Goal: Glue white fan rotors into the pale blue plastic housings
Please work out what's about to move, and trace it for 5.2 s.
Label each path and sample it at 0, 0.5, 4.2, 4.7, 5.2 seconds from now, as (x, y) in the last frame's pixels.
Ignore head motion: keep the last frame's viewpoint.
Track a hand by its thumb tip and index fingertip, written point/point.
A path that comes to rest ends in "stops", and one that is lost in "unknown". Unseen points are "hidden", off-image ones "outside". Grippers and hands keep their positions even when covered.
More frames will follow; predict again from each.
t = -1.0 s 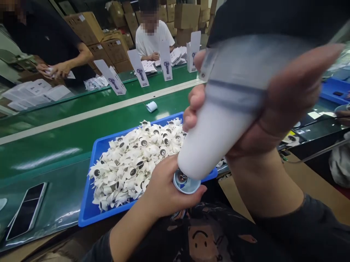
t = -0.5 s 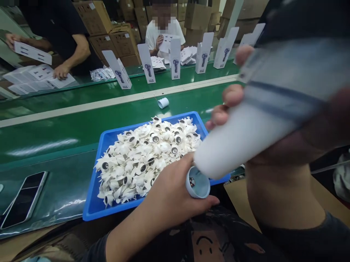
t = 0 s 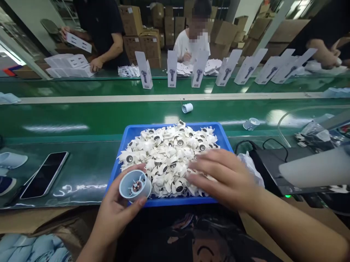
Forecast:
pale blue plastic housing: (135, 186) (129, 192) hidden hidden hidden
left hand: (149, 194)/(136, 172) (143, 201)/(132, 176) unknown

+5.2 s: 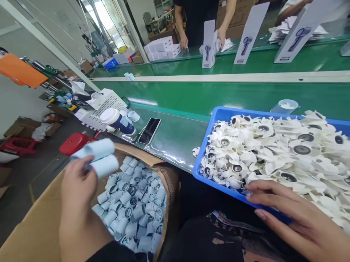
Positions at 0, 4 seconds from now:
bunch of pale blue housings: (98, 156) (194, 135)
left hand: (99, 168)/(103, 158) (137, 251)/(148, 244)
right hand: (259, 210)/(248, 199) (252, 222)/(240, 218)

